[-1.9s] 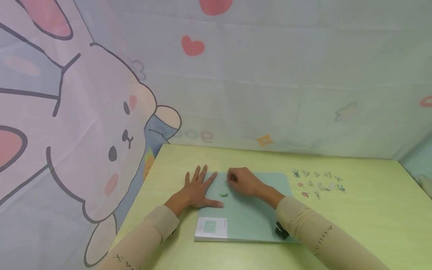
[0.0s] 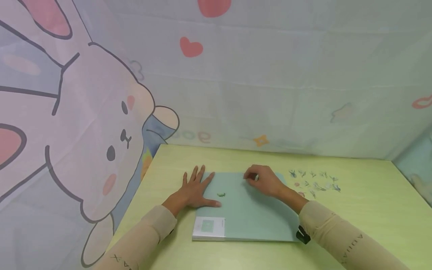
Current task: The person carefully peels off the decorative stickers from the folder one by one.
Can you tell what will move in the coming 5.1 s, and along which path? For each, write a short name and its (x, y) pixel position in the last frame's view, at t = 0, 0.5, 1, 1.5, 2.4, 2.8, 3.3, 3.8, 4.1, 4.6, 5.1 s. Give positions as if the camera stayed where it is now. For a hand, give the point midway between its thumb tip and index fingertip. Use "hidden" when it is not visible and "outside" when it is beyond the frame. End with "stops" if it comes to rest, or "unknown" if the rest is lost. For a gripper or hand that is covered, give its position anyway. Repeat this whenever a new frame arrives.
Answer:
blue-green floral sticker: (244, 181) (258, 176) (278, 175) (295, 170) (326, 187) (326, 190) stops
right hand: (243, 176) (255, 171) (274, 171) (290, 167) (320, 184) (320, 186) (321, 185) (309, 180) (297, 176) (277, 172) (261, 170)

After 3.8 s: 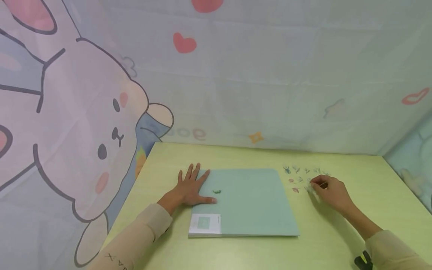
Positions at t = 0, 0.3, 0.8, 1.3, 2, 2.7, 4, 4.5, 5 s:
green leaf sticker: (217, 191) (217, 191) (217, 191) (217, 191) (217, 191) (217, 191) (216, 191) (223, 187) (248, 186)
right hand: (303, 181) (291, 177) (272, 172) (255, 170) (240, 172) (222, 174) (217, 187) (223, 183) (245, 184)

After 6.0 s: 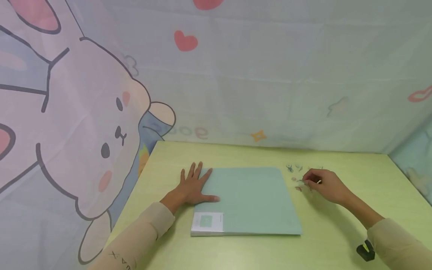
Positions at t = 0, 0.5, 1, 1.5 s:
green leaf sticker: hidden (317, 179) (330, 185) (332, 188)

